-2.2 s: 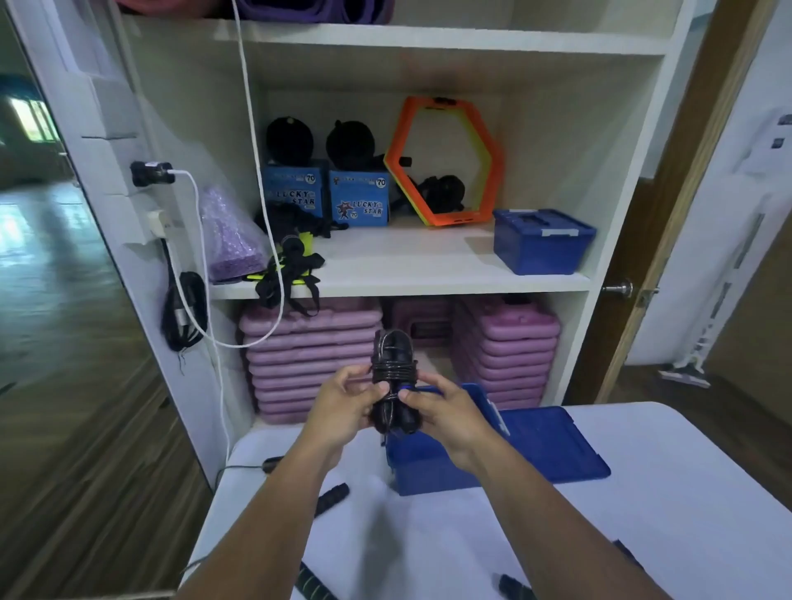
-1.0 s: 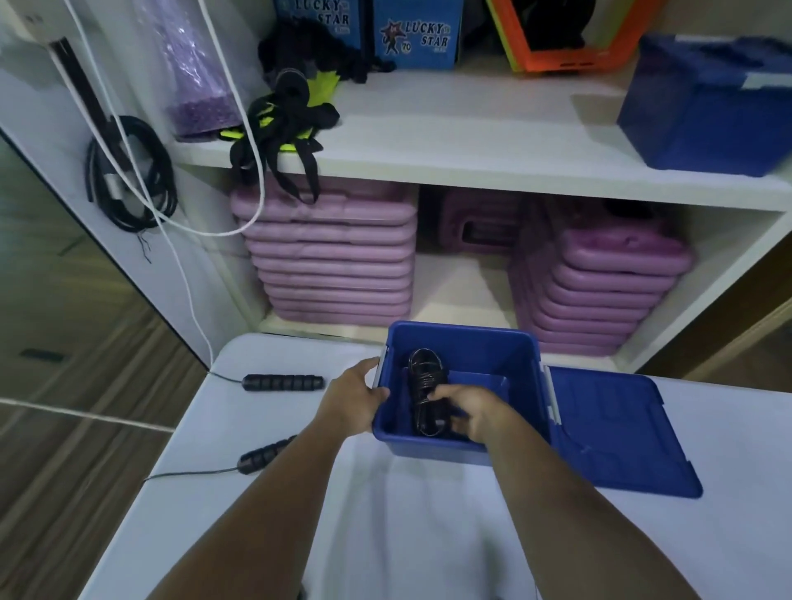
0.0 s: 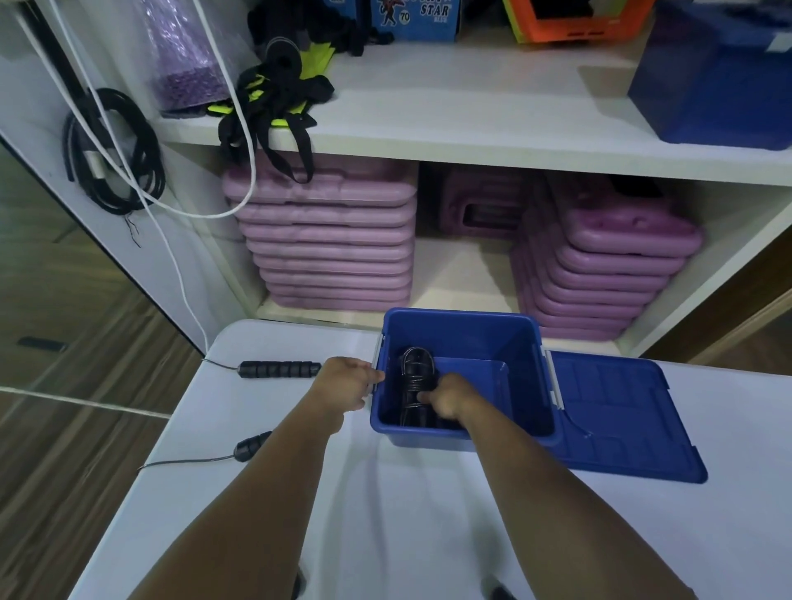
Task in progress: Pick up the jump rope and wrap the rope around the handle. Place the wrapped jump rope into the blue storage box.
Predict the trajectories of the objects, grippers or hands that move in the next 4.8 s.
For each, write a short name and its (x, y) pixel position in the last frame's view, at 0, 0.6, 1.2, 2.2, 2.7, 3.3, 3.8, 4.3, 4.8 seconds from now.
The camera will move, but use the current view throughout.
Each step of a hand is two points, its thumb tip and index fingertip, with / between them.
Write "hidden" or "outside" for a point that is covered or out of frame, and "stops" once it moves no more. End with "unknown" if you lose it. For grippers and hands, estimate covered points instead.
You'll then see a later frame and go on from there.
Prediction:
jump rope with green-striped handles: (500, 594) (500, 594) (500, 594) (500, 594) outside (605, 566) (558, 468) (516, 418) (478, 412)
left hand: (383, 377)/(378, 374) (370, 368)/(382, 372) (369, 360)/(370, 362) outside/(513, 585) outside (581, 564)/(588, 549) (585, 497)/(546, 451) (502, 445)/(456, 442) (404, 446)/(477, 340)
right hand: (418, 394)/(425, 399) (419, 395)/(426, 391) (430, 368)/(434, 372) outside outside outside (605, 567)/(592, 506) (533, 570)/(531, 431) (504, 545)/(467, 437)

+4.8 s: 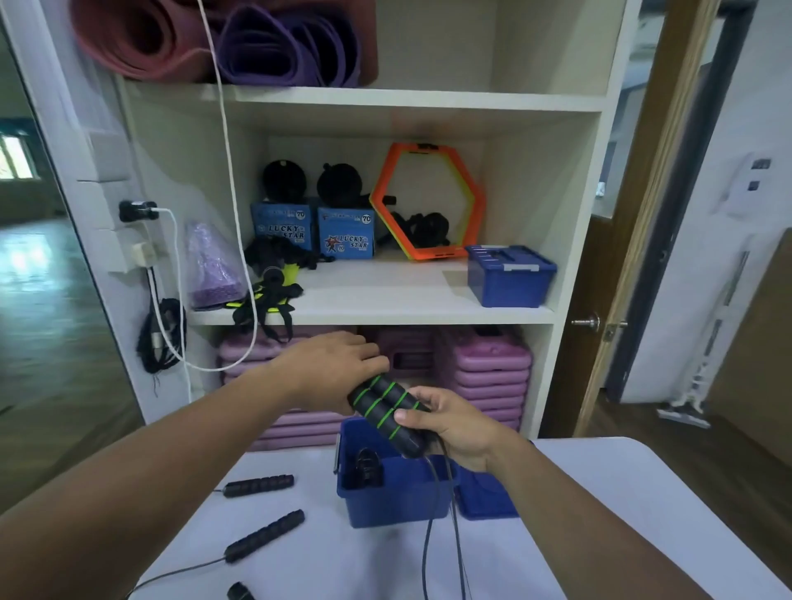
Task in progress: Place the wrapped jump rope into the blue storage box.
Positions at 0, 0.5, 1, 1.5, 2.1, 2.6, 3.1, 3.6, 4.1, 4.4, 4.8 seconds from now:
jump rope with green-striped handles: (392, 414) (380, 392) (341, 336) (300, 302) (352, 390) (387, 379) (362, 334) (397, 399) (375, 312) (369, 340) (396, 399)
left hand: (362, 405)/(382, 368) (345, 410)/(341, 375) (352, 347)/(350, 372) (305, 275)/(329, 295) (356, 406)/(327, 393) (371, 418)/(362, 376) (361, 363)/(340, 333) (380, 427)/(397, 371) (380, 333)/(361, 313) (367, 361)/(351, 325) (378, 424)/(394, 373)
right hand: (392, 414)/(383, 402) (402, 396)/(392, 393) (423, 351)/(419, 373) (420, 382)/(428, 411) (411, 366)/(421, 374) (414, 380)/(412, 385) (405, 387)/(396, 390) (427, 368)/(432, 364) (418, 371)/(404, 363) (424, 370)/(420, 377) (431, 361)/(433, 358)

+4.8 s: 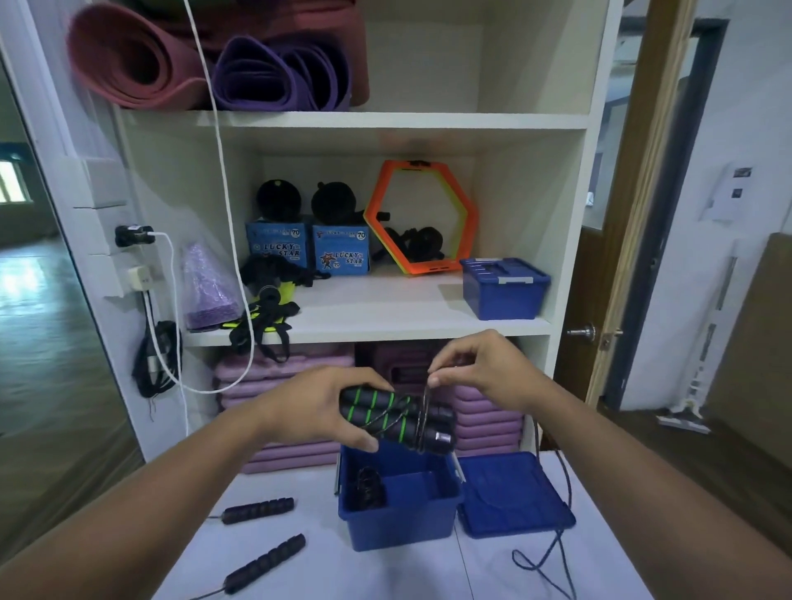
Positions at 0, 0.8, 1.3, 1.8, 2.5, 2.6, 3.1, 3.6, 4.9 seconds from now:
jump rope with green-striped handles: (396, 418) (362, 328) (414, 400) (427, 371) (357, 348) (363, 363) (418, 386) (393, 342) (399, 382)
left hand: (379, 446)/(394, 393) (372, 342)/(338, 333) (392, 432)/(386, 379) (397, 409)/(401, 367) (359, 369)/(340, 342) (361, 386)/(349, 348) (383, 416)/(389, 364) (381, 369)/(370, 339) (371, 401)/(384, 345)
right hand: (431, 380)/(432, 377) (414, 397)/(405, 403) (421, 351)/(415, 352) (447, 367)/(437, 370) (412, 395)/(412, 405) (412, 381)/(412, 392) (434, 338)/(431, 339) (415, 380)/(409, 391) (403, 345)/(405, 356)

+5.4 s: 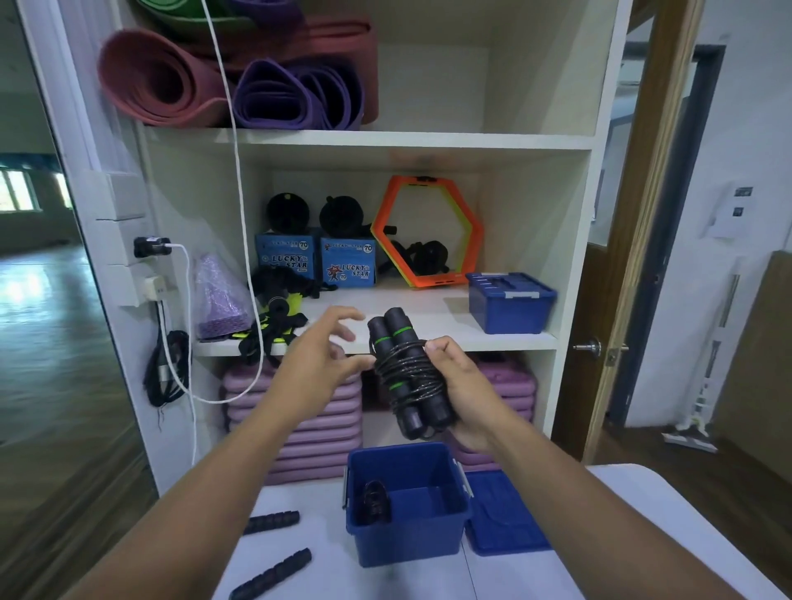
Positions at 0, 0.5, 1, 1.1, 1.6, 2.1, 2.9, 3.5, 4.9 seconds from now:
jump rope with green-striped handles: (408, 372) (388, 369) (381, 369) (382, 373) (367, 366) (386, 384) (364, 386) (366, 385) (357, 393)
left hand: (371, 357)/(368, 321) (409, 384)/(384, 349) (411, 397)/(387, 334) (400, 398)/(388, 339) (385, 376)/(376, 330) (392, 385)/(380, 350) (359, 379)/(366, 339) (360, 377)/(367, 339) (376, 366)/(372, 342)
right hand: (424, 347)/(423, 361) (406, 353)/(406, 370) (398, 359)/(400, 370) (406, 365)/(410, 377) (439, 341)/(439, 348) (436, 302)/(442, 315) (412, 347)/(423, 343) (409, 316)/(405, 337) (389, 360)/(392, 363)

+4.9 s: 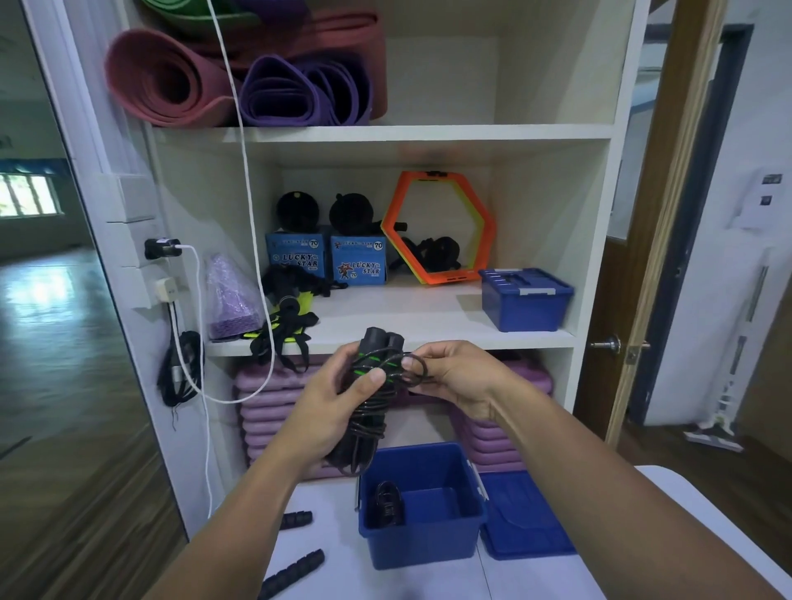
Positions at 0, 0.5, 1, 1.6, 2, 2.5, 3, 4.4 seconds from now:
jump rope with green-striped handles: (368, 398) (363, 401) (379, 414) (352, 423) (351, 420) (340, 423) (345, 432) (360, 432)
left hand: (387, 370)/(382, 345) (377, 369)/(378, 362) (402, 416)/(397, 369) (371, 416)/(377, 376) (376, 410)/(380, 370) (362, 412)/(364, 374) (368, 408)/(365, 370) (375, 400)/(373, 366)
right hand: (400, 363)/(403, 366) (404, 371)/(406, 381) (408, 366)/(419, 369) (405, 379)/(386, 371) (401, 372)/(389, 364) (388, 372)/(371, 356) (389, 377)/(375, 363) (398, 383)/(380, 371)

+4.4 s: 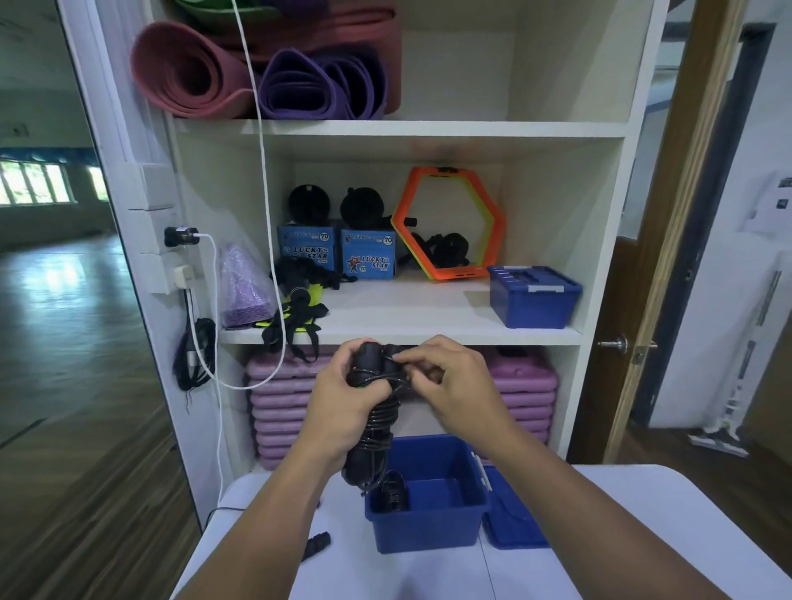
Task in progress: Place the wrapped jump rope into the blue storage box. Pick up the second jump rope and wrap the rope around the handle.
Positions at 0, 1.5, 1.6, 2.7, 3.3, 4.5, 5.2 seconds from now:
jump rope with green-striped handles: (372, 414) (347, 416) (350, 416) (430, 452) (425, 492) (418, 489) (418, 489)
left hand: (387, 385)/(386, 352) (341, 385)/(334, 394) (341, 389)/(339, 397) (373, 463)/(361, 453) (370, 475)/(362, 461) (299, 547)/(299, 544) outside
right hand: (410, 369)/(393, 357) (349, 411)/(371, 374) (349, 412)/(380, 371) (429, 450)/(431, 449) (421, 490)/(426, 496) (358, 519)/(356, 525) outside

